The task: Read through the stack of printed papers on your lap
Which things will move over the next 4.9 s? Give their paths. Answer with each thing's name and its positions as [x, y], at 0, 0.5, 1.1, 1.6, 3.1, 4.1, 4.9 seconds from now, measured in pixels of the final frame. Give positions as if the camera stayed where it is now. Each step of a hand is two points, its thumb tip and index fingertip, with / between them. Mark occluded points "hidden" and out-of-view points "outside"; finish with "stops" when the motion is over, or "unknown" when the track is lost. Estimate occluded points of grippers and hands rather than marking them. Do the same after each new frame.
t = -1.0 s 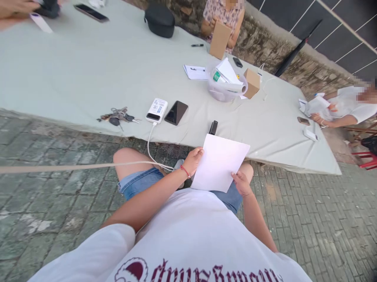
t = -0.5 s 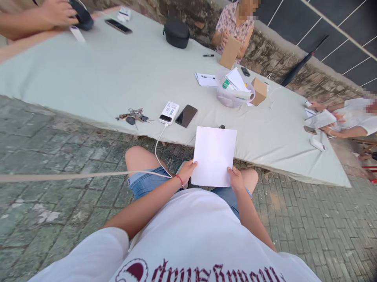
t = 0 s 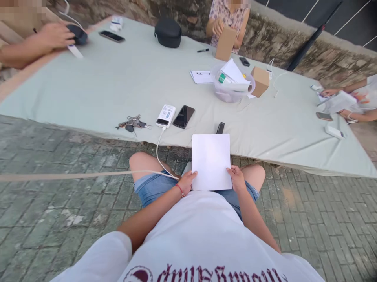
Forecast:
stack of white printed papers: [211, 162] [218, 162] [213, 163] [216, 164] [209, 162] [254, 133] [243, 138]
left hand: [200, 171]/[200, 171] [201, 169]/[205, 171] [195, 170]/[197, 172] [193, 179]/[196, 177] [196, 169]/[198, 169] [228, 137]/[225, 134] [230, 135]/[228, 137]
right hand: [227, 168]/[229, 168] [232, 171]/[230, 168] [227, 173]/[226, 170] [229, 176]/[227, 173] [226, 171]/[226, 172] [250, 144]/[255, 135] [252, 144]/[250, 140]

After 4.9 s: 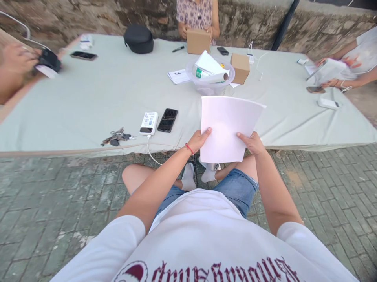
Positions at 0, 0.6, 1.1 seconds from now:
stack of white printed papers: [228, 129] [225, 156] [220, 161]
left hand: [213, 129]/[214, 132] [208, 148]/[209, 152] [217, 153]/[219, 158]
right hand: [238, 134]/[237, 130] [241, 154]/[238, 151] [231, 133]/[226, 126]

